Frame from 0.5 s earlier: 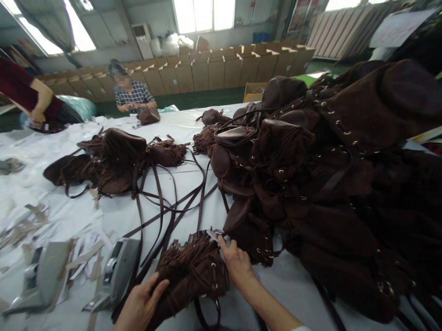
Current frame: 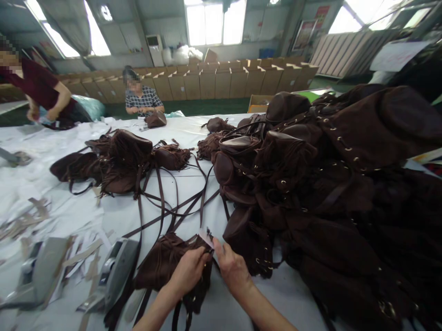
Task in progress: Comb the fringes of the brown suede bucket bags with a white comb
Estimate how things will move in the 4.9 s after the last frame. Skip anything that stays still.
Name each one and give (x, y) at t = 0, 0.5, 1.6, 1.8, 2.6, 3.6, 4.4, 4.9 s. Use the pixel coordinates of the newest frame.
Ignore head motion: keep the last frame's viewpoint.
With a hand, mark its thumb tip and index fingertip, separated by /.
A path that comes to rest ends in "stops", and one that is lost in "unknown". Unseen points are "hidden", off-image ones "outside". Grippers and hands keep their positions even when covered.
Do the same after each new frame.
brown suede fringed bucket bag: (171, 267) hidden (193, 277) (200, 288) (201, 294) (189, 292) (195, 291) (190, 291)
white comb: (208, 240) (225, 230) (221, 266) (225, 264) (229, 263) (219, 256) (210, 275) (208, 279)
right hand: (224, 252)/(214, 237) (227, 237)/(224, 236) (204, 269)/(206, 270) (213, 271)/(213, 267) (229, 261)/(226, 270) (226, 257)/(229, 267) (217, 277)/(217, 281) (215, 276)/(216, 294)

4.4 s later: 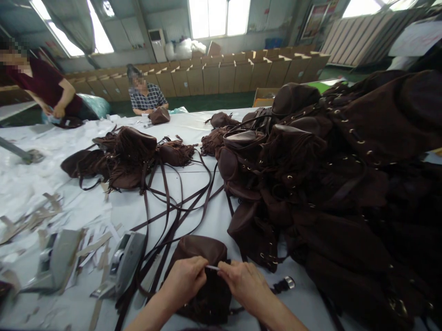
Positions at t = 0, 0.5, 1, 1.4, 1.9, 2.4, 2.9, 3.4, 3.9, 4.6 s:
brown suede fringed bucket bag: (202, 283) (196, 283) (203, 282) (198, 288) (197, 285) (199, 281) (196, 278) (194, 283) (197, 282) (167, 241)
white comb: (215, 268) (214, 272) (217, 276) (215, 272) (225, 254) (218, 270) (203, 300) (227, 236) (227, 253) (223, 225)
left hand: (201, 269)/(209, 271) (187, 257)/(194, 258) (208, 265)/(216, 273) (196, 256)/(197, 266) (190, 270)/(195, 250) (201, 273)/(205, 259) (198, 277)/(198, 284) (169, 266)/(173, 259) (180, 275)/(181, 257) (172, 196)/(170, 203)
right hand: (222, 270)/(222, 274) (221, 269)/(222, 286) (226, 287)/(228, 301) (227, 278)/(228, 286) (240, 252)/(227, 245) (233, 269)/(220, 259) (218, 290)/(212, 294) (230, 241)/(231, 249) (224, 257)/(224, 262) (237, 219)/(232, 220)

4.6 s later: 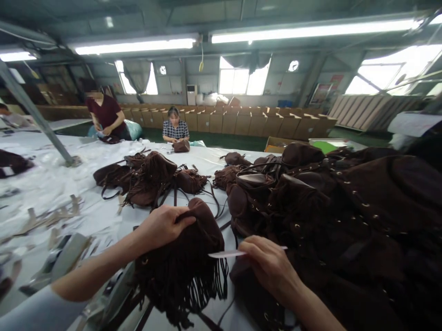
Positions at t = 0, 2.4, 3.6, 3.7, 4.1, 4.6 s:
brown suede fringed bucket bag: (183, 257) (186, 233) (166, 213) (166, 215) (166, 232) (168, 245)
white comb: (231, 254) (197, 247) (236, 258) (236, 247) (221, 228) (210, 271)
left hand: (194, 219)/(189, 224) (202, 198)/(198, 199) (179, 180)/(178, 182) (180, 181)/(180, 183) (188, 183)/(189, 188) (180, 197)/(180, 200)
right hand: (244, 250)/(239, 251) (210, 249)/(195, 247) (237, 262)/(223, 260) (237, 254)/(223, 252) (205, 240)/(198, 238) (217, 273)/(216, 276)

